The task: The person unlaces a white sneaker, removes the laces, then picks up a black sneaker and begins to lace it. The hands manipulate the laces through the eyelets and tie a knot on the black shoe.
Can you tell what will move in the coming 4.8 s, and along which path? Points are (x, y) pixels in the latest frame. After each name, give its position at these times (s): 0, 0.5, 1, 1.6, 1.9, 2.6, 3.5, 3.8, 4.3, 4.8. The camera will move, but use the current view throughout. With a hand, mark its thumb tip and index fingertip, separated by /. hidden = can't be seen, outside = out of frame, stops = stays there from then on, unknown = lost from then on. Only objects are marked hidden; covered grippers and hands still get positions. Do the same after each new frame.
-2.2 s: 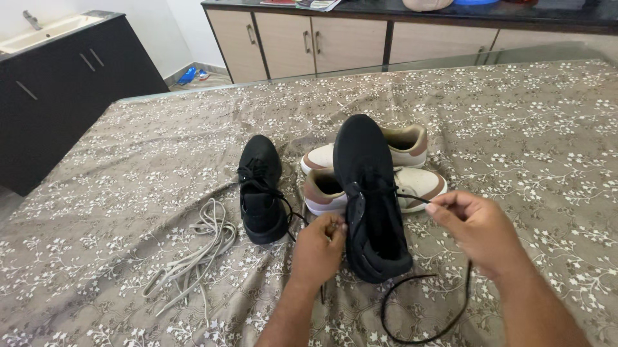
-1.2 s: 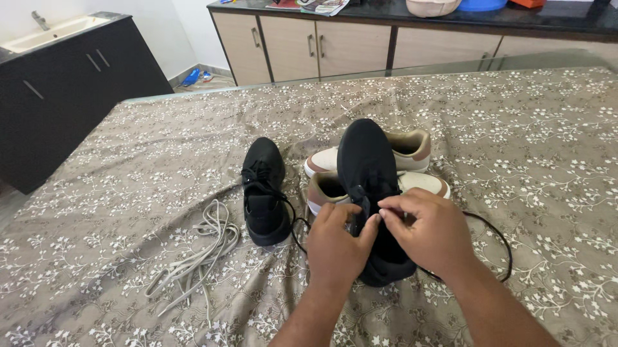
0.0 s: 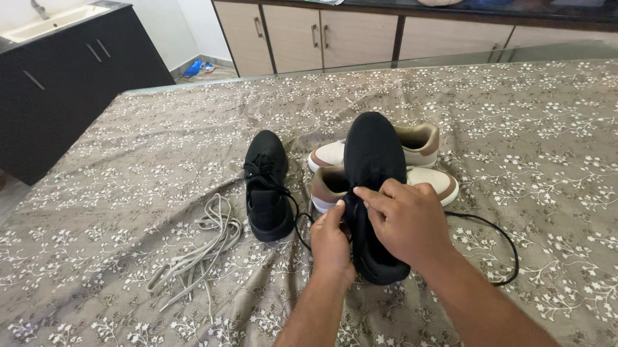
black shoelace: (473, 217) (468, 217) (406, 200) (472, 229) (469, 229) (431, 206) (475, 229) (420, 212) (416, 250) (466, 230)
left hand: (340, 203)/(348, 216) (337, 204)/(346, 213) (336, 203)/(352, 212) (344, 204)/(357, 216) (346, 206)/(359, 213) (342, 206)/(353, 213) (344, 204)/(357, 217) stops
right hand: (368, 207)/(357, 194) (359, 205)/(363, 200) (413, 207)/(412, 197) (358, 214)/(366, 206) (357, 214)/(364, 207) (457, 214)/(455, 215) (375, 204)/(382, 202) (441, 192)/(436, 193) (413, 195)/(424, 183) (360, 210)/(367, 196)

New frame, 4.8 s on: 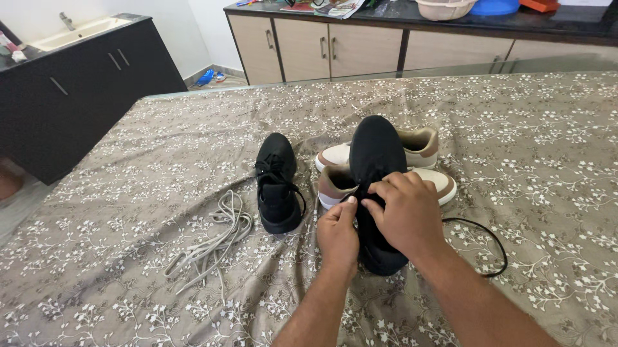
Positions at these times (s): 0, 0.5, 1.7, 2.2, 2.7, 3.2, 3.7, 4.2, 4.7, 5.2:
black shoelace: (462, 220) (463, 220) (438, 219) (429, 219) (478, 218) (479, 216) (407, 196) (418, 188) (361, 201) (390, 200)
left hand: (352, 199)/(363, 208) (351, 200)/(361, 210) (353, 198)/(365, 206) (382, 204)/(365, 187) (405, 199)/(407, 183) (388, 188)/(394, 187) (351, 189)/(349, 185) (394, 196)/(393, 191) (294, 190)/(293, 192) (394, 207)/(391, 196)
right hand: (365, 203)/(371, 190) (364, 202)/(370, 180) (475, 200)/(483, 210) (445, 204)/(452, 202) (418, 197)/(417, 200) (428, 198)/(420, 205) (422, 198)/(420, 202) stops

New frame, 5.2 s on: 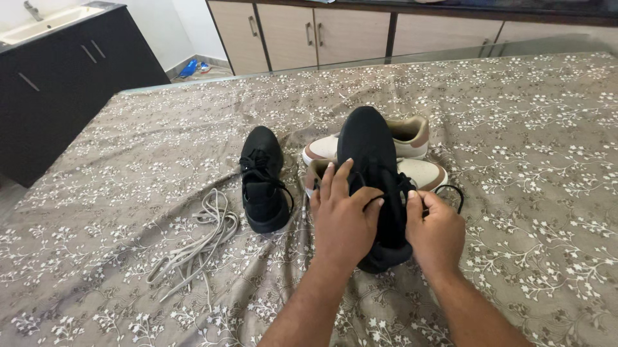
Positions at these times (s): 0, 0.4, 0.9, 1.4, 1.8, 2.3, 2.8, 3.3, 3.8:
black shoelace: (377, 196) (328, 222) (312, 191) (312, 191) (402, 183) (411, 182) (414, 200) (431, 197) (432, 199)
left hand: (380, 202)/(378, 191) (294, 185)/(305, 181) (336, 200)/(281, 187) (368, 206)/(352, 194) (359, 202)/(349, 198) (353, 203)/(343, 197) (349, 195)/(343, 191) (322, 197)/(339, 200) (320, 199)/(336, 205)
right hand: (412, 194)/(410, 196) (409, 193)/(410, 194) (409, 195)/(408, 199) (387, 195)/(403, 192) (403, 189)/(407, 185) (422, 185)/(416, 190) (393, 186)/(397, 179) (342, 192)/(339, 172) (355, 181)/(371, 186)

